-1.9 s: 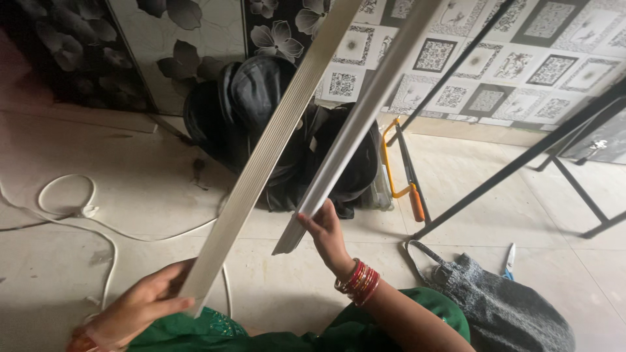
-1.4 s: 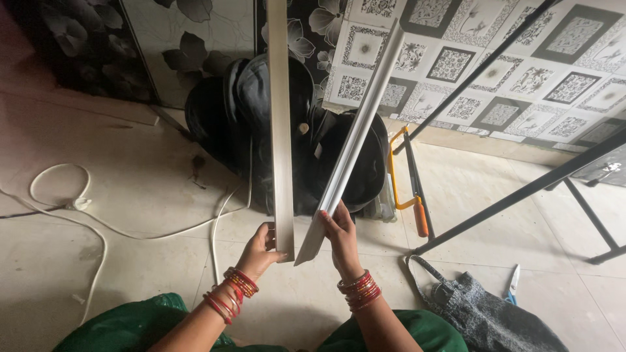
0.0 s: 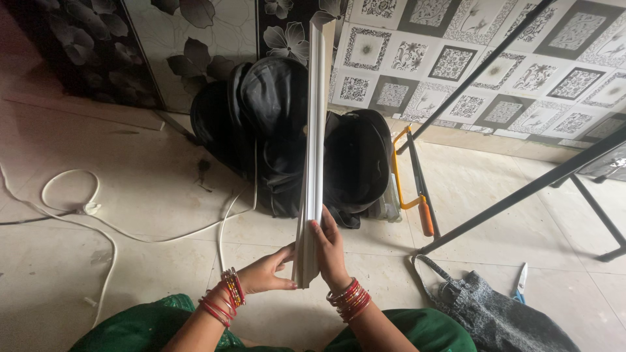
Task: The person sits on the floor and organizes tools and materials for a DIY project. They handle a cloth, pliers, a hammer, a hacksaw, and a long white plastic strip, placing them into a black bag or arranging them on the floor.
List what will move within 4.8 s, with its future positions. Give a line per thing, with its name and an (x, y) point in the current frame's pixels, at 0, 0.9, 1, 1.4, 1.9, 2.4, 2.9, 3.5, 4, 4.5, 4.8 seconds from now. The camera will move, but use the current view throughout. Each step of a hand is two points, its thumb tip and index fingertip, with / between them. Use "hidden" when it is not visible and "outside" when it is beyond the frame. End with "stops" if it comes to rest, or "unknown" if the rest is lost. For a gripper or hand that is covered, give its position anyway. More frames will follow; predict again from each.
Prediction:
ribbed beige-white plastic strip: (304, 181) (184, 155) (185, 154) (172, 150) (171, 153) (295, 128) (265, 130) (262, 130) (288, 126) (286, 126) (238, 131)
long white plastic strip: (315, 147) (187, 148) (190, 147) (177, 143) (170, 143) (299, 126) (273, 128) (273, 128) (294, 124) (293, 124) (248, 124)
left hand: (297, 286)/(302, 239) (258, 224)/(250, 209) (259, 226)/(251, 209) (250, 222)/(237, 197) (256, 216)/(240, 196) (317, 223)/(309, 202) (302, 229)/(299, 215) (297, 228)/(293, 219) (306, 231)/(299, 218) (305, 230)/(300, 216) (292, 217)/(283, 207)
right hand: (313, 224)/(318, 205) (270, 256)/(277, 228) (269, 256)/(278, 226) (262, 250)/(269, 229) (260, 241)/(268, 225) (303, 238)/(313, 222) (292, 237)/(303, 220) (288, 237)/(300, 222) (294, 236)/(301, 224) (293, 238)/(303, 223) (285, 239)/(303, 223)

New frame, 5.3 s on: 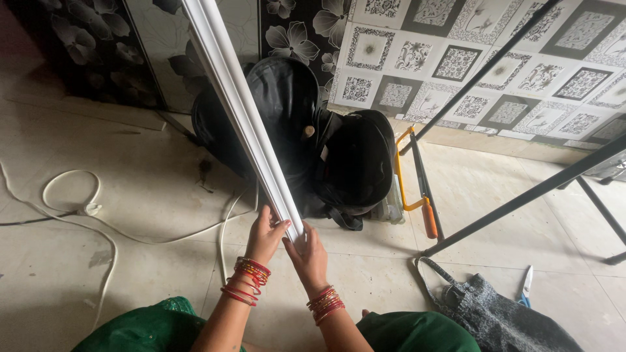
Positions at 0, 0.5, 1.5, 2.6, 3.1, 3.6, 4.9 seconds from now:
ribbed beige-white plastic strip: (241, 132) (208, 192) (268, 247) (280, 238) stops
long white plastic strip: (251, 125) (211, 187) (275, 240) (282, 229) stops
left hand: (289, 220)/(283, 215) (264, 212)/(256, 209) (291, 249)/(289, 248) (305, 262)/(300, 240) (319, 263)/(315, 241) (422, 242)/(422, 218) (507, 313)/(487, 285)
right hand: (285, 241)/(302, 222) (310, 237)/(316, 218) (331, 254)/(324, 238) (343, 233)/(347, 224) (393, 214)/(403, 207) (438, 211)/(436, 206) (504, 311)/(517, 312)

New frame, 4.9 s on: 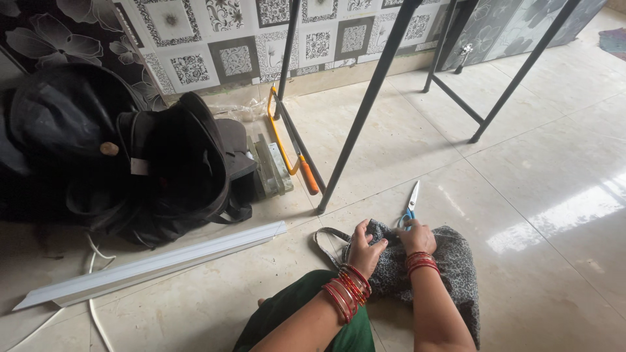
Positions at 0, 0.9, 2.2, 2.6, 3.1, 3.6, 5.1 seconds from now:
grey patterned cloth bag: (435, 269) (421, 277) (145, 285) (171, 271) (149, 279) (130, 297) (108, 312)
blue-handled scissors: (410, 208) (280, 226) (78, 285) (110, 274) (71, 302) (81, 279) (34, 311)
left hand: (385, 241)/(367, 222) (298, 227)/(299, 212) (110, 286)/(105, 275) (132, 268)/(124, 260) (101, 298)/(91, 285) (104, 284)/(97, 270) (65, 309)/(67, 293)
right hand: (397, 230)/(408, 226) (379, 284)/(376, 247) (108, 295)/(120, 283) (134, 266)/(142, 271) (105, 262)/(111, 277) (119, 264)/(127, 247) (132, 278)/(151, 263)

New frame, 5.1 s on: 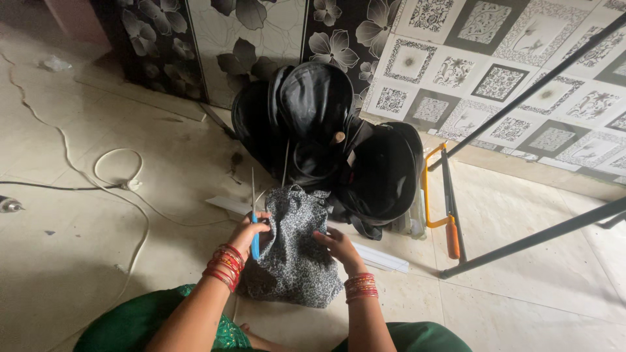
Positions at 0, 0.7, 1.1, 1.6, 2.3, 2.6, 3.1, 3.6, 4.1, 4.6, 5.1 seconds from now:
grey patterned cloth bag: (293, 249) (298, 238) (295, 255) (289, 265) (287, 277) (279, 289) (329, 223) (326, 227) (323, 239) (317, 245) (317, 247)
blue-handled scissors: (254, 217) (245, 208) (258, 235) (265, 231) (270, 251) (268, 238) (254, 206) (273, 215) (286, 221) (292, 239) (282, 239)
left hand: (267, 228)/(269, 218) (261, 214)/(258, 212) (255, 247)/(251, 241) (267, 247)/(259, 239) (263, 270)/(261, 257) (271, 256)/(265, 253) (269, 213)/(265, 211) (282, 224)/(279, 220) (291, 234)/(289, 226) (291, 254)/(289, 247) (285, 252)/(284, 251)
right hand: (316, 236)/(321, 233) (338, 227)/(335, 232) (321, 257)/(337, 238) (281, 262)/(290, 246) (282, 273)/(307, 232) (281, 285)/(300, 243) (325, 237)/(323, 221) (319, 253)/(320, 237) (306, 255)/(312, 231) (323, 246)/(328, 223) (324, 250)/(362, 226)

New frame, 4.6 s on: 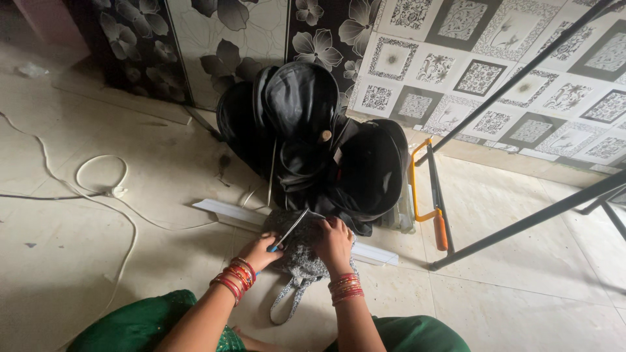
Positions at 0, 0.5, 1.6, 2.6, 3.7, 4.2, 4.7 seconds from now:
grey patterned cloth bag: (305, 244) (305, 245) (314, 230) stops
blue-handled scissors: (281, 240) (270, 240) (275, 228) (291, 231) (292, 231) (287, 228) (234, 202)
yellow hacksaw with orange handle: (427, 193) (427, 193) (427, 193) (428, 185) (433, 170) (439, 103) (298, 105)
left hand: (280, 254)/(278, 248) (274, 253)/(273, 251) (278, 240)/(278, 235) (292, 245)/(295, 239) (291, 247)/(295, 241) (289, 242)/(292, 234) (248, 200)/(254, 190)
right hand: (312, 244)/(316, 222) (314, 248)/(350, 222) (349, 242)/(360, 222) (420, 238)/(440, 235) (432, 207)/(425, 215) (406, 198)/(411, 191) (339, 208)/(351, 199)

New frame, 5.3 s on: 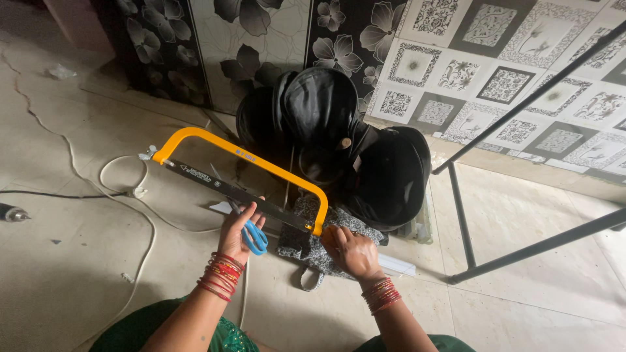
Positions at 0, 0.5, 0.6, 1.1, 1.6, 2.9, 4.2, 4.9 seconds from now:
blue-handled scissors: (241, 215) (238, 216) (239, 215) (245, 218) (268, 229) (269, 233) (277, 227) (272, 226)
yellow hacksaw with orange handle: (245, 181) (242, 181) (246, 180) (263, 187) (295, 208) (364, 181) (303, 208) (305, 207)
left hand: (252, 205)/(253, 200) (253, 208)/(253, 202) (254, 208)/(254, 205) (261, 210)/(261, 210) (284, 228)/(285, 228) (290, 239)/(276, 237) (293, 236)/(285, 229) (291, 231)/(280, 227)
right hand: (325, 242)/(333, 228) (310, 252)/(319, 238) (305, 260)/(314, 242) (314, 245)/(315, 241) (329, 226)/(322, 240) (382, 211)/(370, 223) (337, 225)/(332, 243) (332, 230)/(326, 240)

